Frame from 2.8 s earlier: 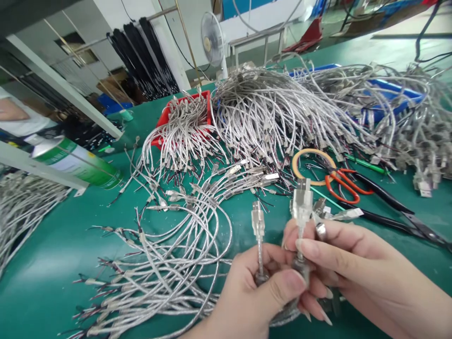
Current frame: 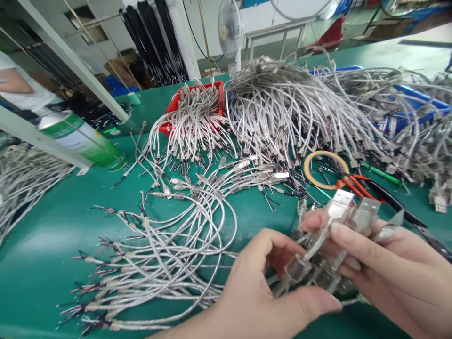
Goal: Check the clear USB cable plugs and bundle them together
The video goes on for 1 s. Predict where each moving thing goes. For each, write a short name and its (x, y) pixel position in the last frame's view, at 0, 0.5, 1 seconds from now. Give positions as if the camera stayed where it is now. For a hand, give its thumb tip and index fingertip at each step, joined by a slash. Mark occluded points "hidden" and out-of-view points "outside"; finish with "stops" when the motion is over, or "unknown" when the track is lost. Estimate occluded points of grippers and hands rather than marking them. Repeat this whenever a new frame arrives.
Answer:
left hand: (362, 315)/(303, 264) (328, 268)/(300, 271) (317, 257)/(322, 290)

